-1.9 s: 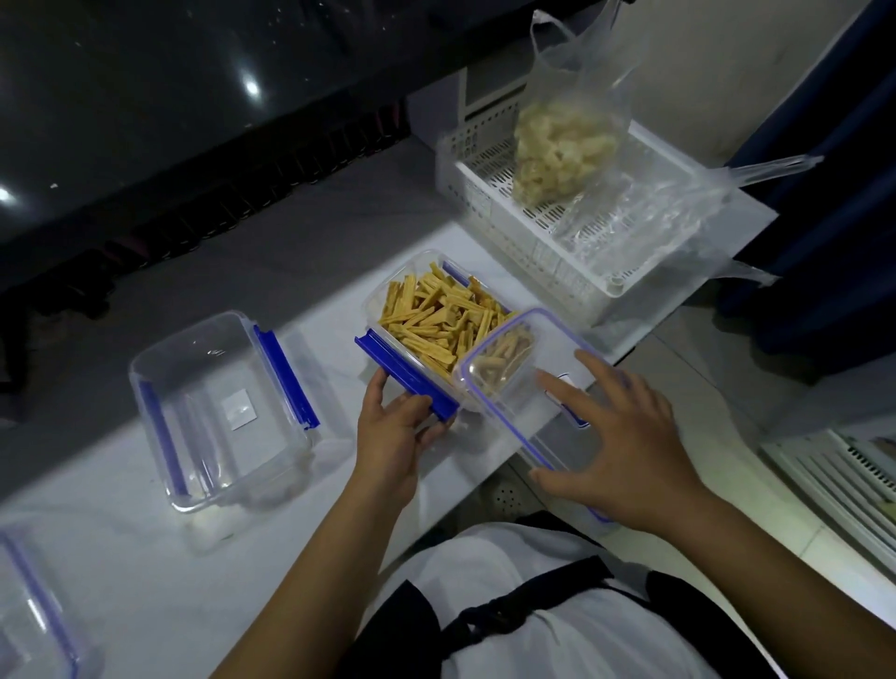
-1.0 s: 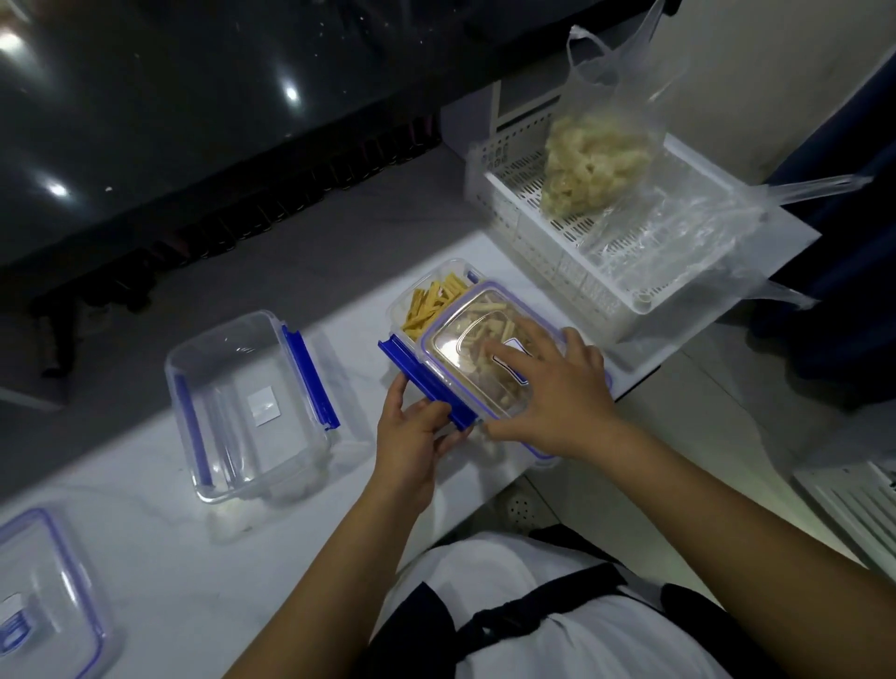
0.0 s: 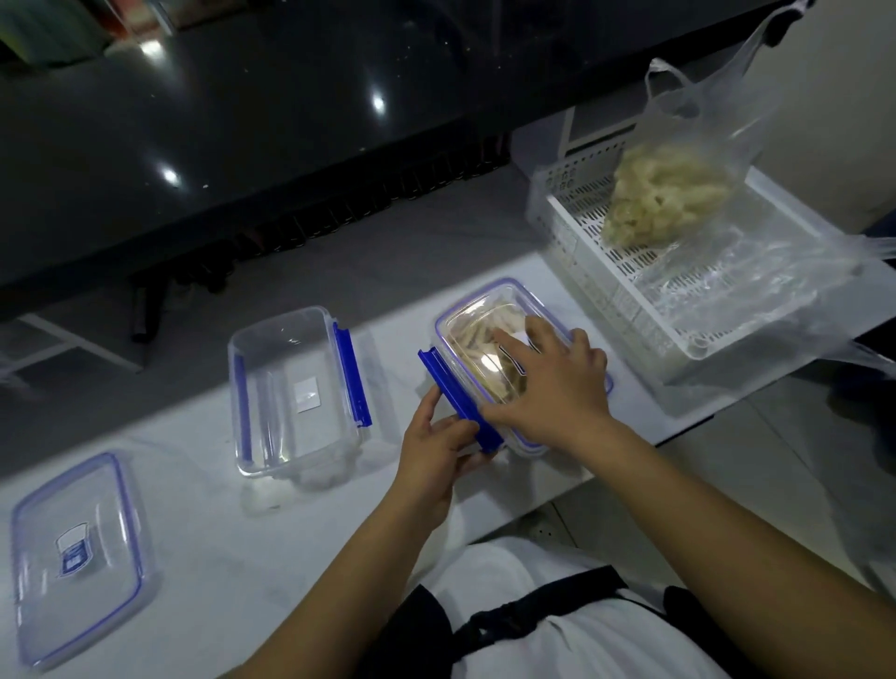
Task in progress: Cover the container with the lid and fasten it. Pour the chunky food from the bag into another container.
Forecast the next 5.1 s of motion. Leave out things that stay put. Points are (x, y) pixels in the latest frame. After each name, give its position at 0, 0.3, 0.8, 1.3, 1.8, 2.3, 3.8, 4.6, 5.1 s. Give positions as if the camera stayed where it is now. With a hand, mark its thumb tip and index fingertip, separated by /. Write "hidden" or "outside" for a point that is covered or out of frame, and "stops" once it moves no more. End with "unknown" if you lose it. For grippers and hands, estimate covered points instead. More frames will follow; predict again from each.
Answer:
clear container of stick-shaped food: (510, 367) (508, 363) (502, 369) (500, 367) (502, 366) (499, 362) (497, 391) (498, 360) (513, 318)
clear lid with blue rim: (518, 361) (515, 356) (506, 362) (505, 355) (507, 358) (504, 355) (498, 383) (500, 352) (513, 307)
left hand: (480, 422)/(452, 379) (476, 424)/(449, 379) (470, 420)/(443, 376) (459, 415)/(439, 372) (463, 418)/(438, 377) (457, 413)/(435, 374) (460, 399)/(423, 353) (508, 439)/(479, 359) (525, 375)/(483, 302)
right hand: (478, 407)/(498, 328) (469, 397)/(495, 319) (478, 413)/(487, 355) (467, 419)/(491, 326) (467, 414)/(493, 326) (470, 408)/(487, 324) (528, 367)/(537, 352) (556, 415)/(514, 368) (581, 331)/(556, 284)

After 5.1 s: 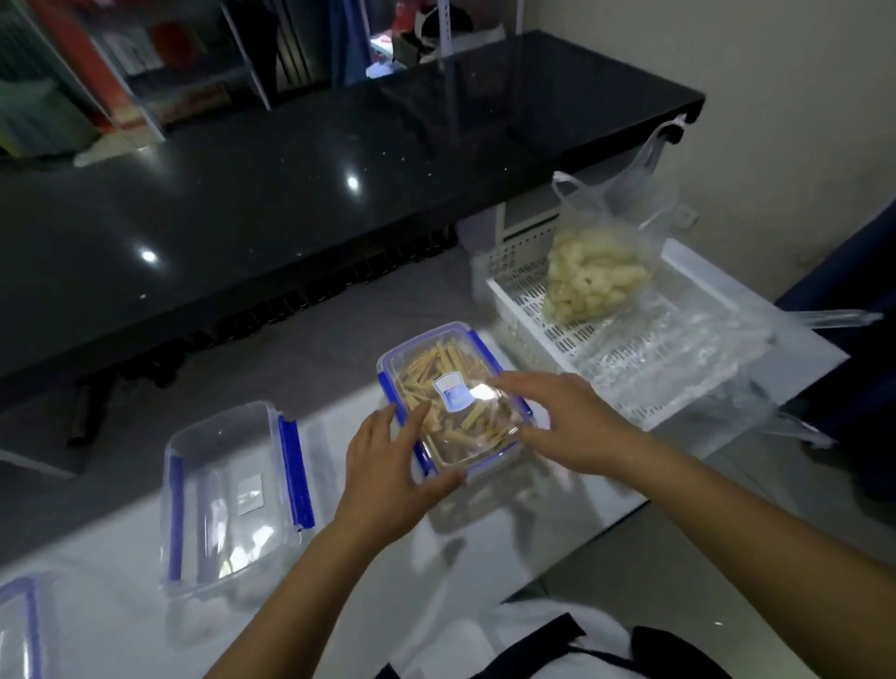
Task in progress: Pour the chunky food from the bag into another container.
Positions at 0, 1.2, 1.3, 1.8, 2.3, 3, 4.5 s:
clear container of stick-shaped food: (452, 406) (207, 486) stops
clear plastic bag for chunky food: (602, 259) (601, 270) (601, 269) (607, 270) (565, 221) (413, 347) (343, 446)
left hand: (465, 465)/(423, 390) (617, 170)/(594, 91) (614, 173)/(591, 92) (624, 143)/(618, 40) outside (176, 67)/(208, 36) (100, 465)/(90, 443)
right hand: (516, 418)/(488, 373) (610, 199)/(617, 190) (609, 194)/(615, 189) (640, 133)/(645, 145) (695, 269)/(767, 194) (464, 331)/(409, 340) (306, 462)/(328, 411)

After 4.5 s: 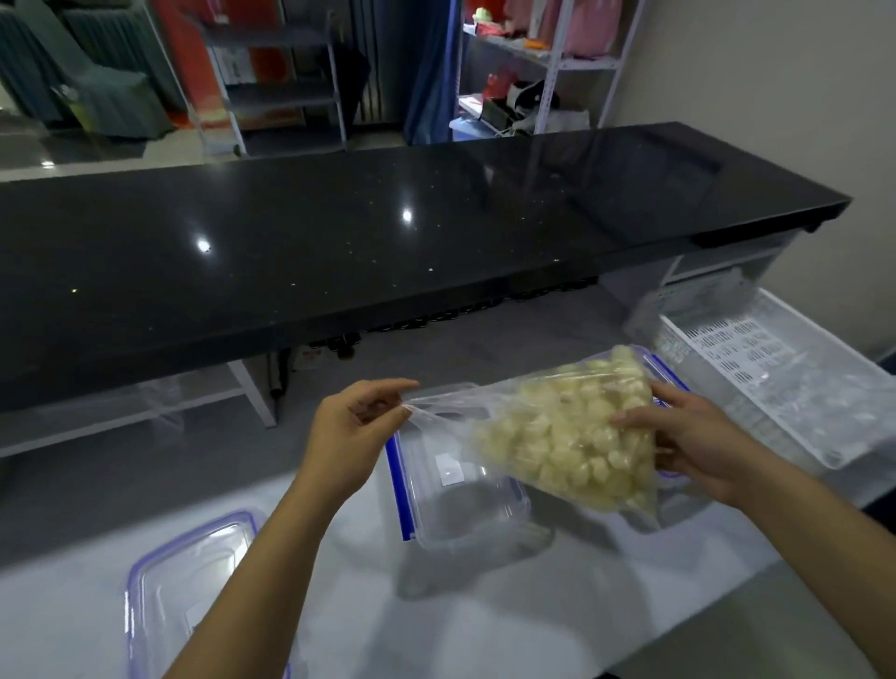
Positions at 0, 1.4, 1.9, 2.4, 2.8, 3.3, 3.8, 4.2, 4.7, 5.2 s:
clear plastic bag for chunky food: (567, 434) (539, 456) (571, 523) (572, 517) (574, 504) (571, 506) (564, 504) (569, 487) (572, 467) (522, 522)
left hand: (403, 407)/(415, 384) (408, 422)/(410, 397) (404, 506)/(417, 469) (417, 533)/(426, 513) (427, 536)/(432, 516) (415, 535)/(419, 516) (410, 536)/(412, 516) (428, 543)/(430, 516) (436, 550)/(436, 519) (453, 463)/(467, 432)
right hand: (611, 432)/(603, 395) (589, 445)/(586, 419) (641, 510)/(613, 457) (649, 494)/(620, 438) (633, 483)/(616, 435) (633, 480)/(612, 425) (625, 481)/(605, 431) (626, 473)/(604, 418) (609, 463)/(577, 396) (526, 547)/(499, 450)

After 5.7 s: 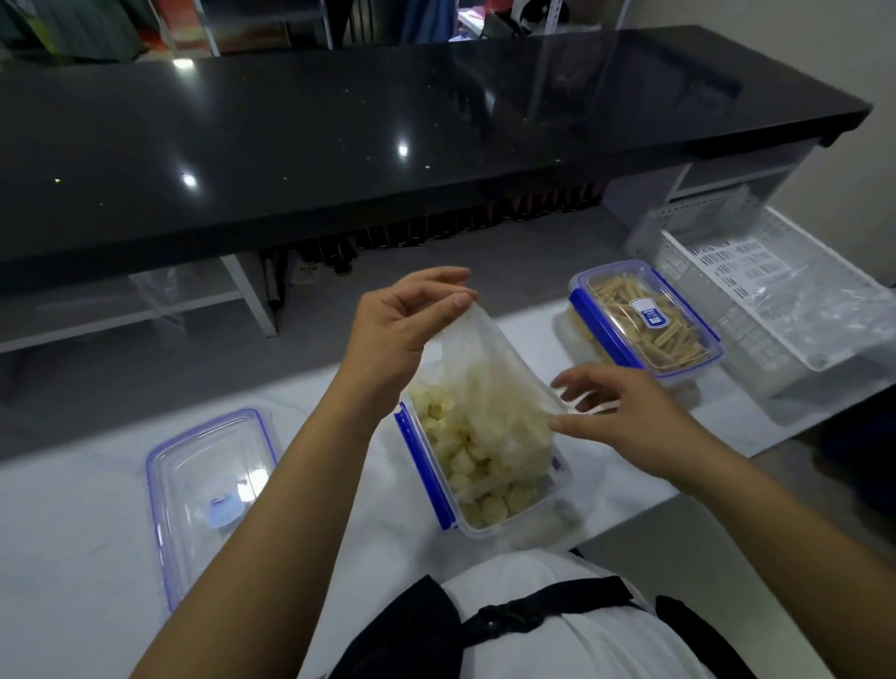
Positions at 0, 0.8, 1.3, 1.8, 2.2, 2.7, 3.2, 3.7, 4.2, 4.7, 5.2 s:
clear plastic bag for chunky food: (493, 385) (490, 380) (519, 352) (530, 337) (527, 291) (525, 299) (628, 361) (878, 297) (840, 297) (806, 335) (788, 293)
left hand: (465, 298)/(476, 288) (437, 278)/(448, 270) (404, 247)/(415, 240) (440, 265)/(448, 252) (504, 335)/(509, 307) (481, 292)/(487, 273) (558, 316)/(565, 255) (829, 272)/(847, 238) (841, 260)/(838, 258) (786, 327)/(763, 292) (733, 282)/(700, 235)
right hand: (549, 421)/(551, 387) (544, 413)/(539, 406) (609, 337)/(610, 333) (573, 386)/(564, 379) (583, 357)/(564, 354) (604, 348)/(595, 342) (713, 351)/(717, 351) outside (892, 261)/outside (781, 314)/(775, 280) (788, 243)/(759, 208)

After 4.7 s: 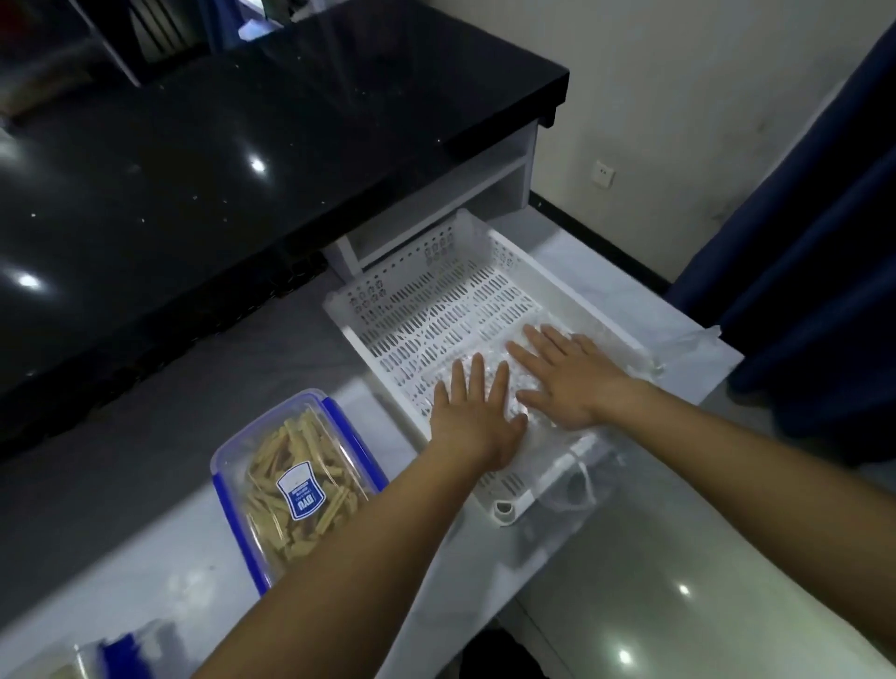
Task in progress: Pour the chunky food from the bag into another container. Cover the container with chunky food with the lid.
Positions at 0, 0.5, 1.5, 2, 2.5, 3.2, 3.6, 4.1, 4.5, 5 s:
clear container with blue latches for chunky food: (84, 662) (84, 662) (84, 662) (84, 662) (84, 662) (84, 662) outside (183, 655) stops
clear plastic bag for chunky food: (546, 413) (506, 377) stops
left hand: (522, 409)/(498, 358) (323, 479)/(277, 411) outside outside outside outside outside outside outside outside
right hand: (516, 389)/(511, 337) (337, 437)/(320, 365) outside outside outside outside outside outside outside outside

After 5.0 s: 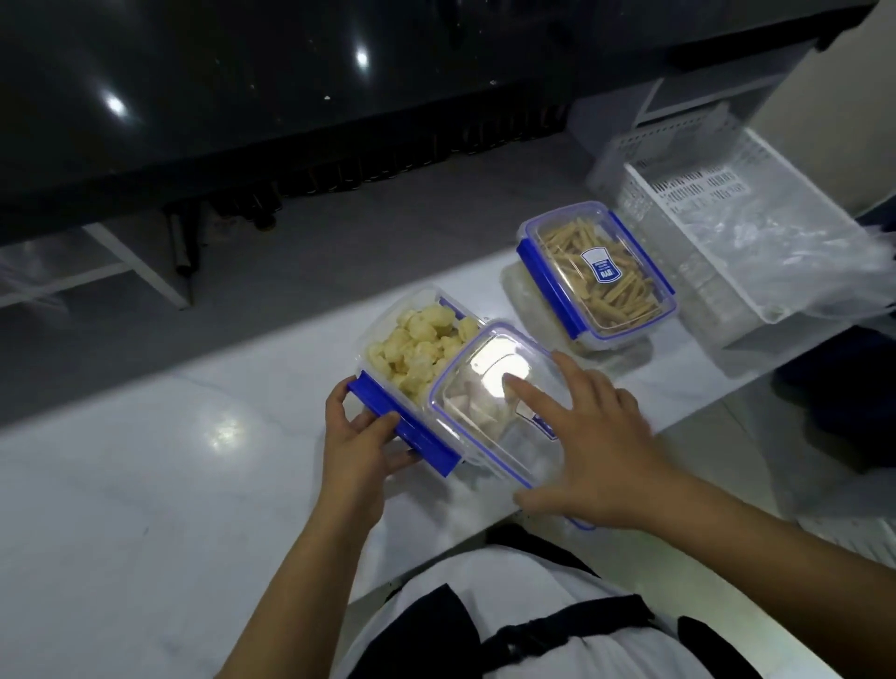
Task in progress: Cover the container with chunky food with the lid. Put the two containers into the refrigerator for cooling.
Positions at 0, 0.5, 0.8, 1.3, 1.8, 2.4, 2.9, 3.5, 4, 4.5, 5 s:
clear container with blue latches for chunky food: (434, 381) (437, 382) (443, 381) (447, 378) (428, 411) (411, 427) (411, 429) (407, 429) (435, 447) outside outside
clear lid with blue rim: (529, 417) (510, 415) (496, 380) (457, 364) (432, 400) (412, 416) (410, 418) (411, 416) (437, 435) outside outside
left hand: (398, 412)/(365, 378) (395, 411)/(363, 379) (399, 413)/(371, 378) (397, 407)/(366, 374) (397, 416)/(355, 365) (369, 429)/(333, 378) (366, 434)/(328, 379) (366, 433)/(329, 381) (388, 448)/(376, 410) outside/(872, 409) outside
right hand: (516, 502)/(509, 369) (501, 493)/(490, 369) (474, 459)/(480, 327) (415, 409)/(431, 323) (438, 457)/(428, 391) (454, 392)/(479, 337) (445, 404)/(456, 377) (448, 400)/(458, 369) (485, 458)/(487, 432) outside outside

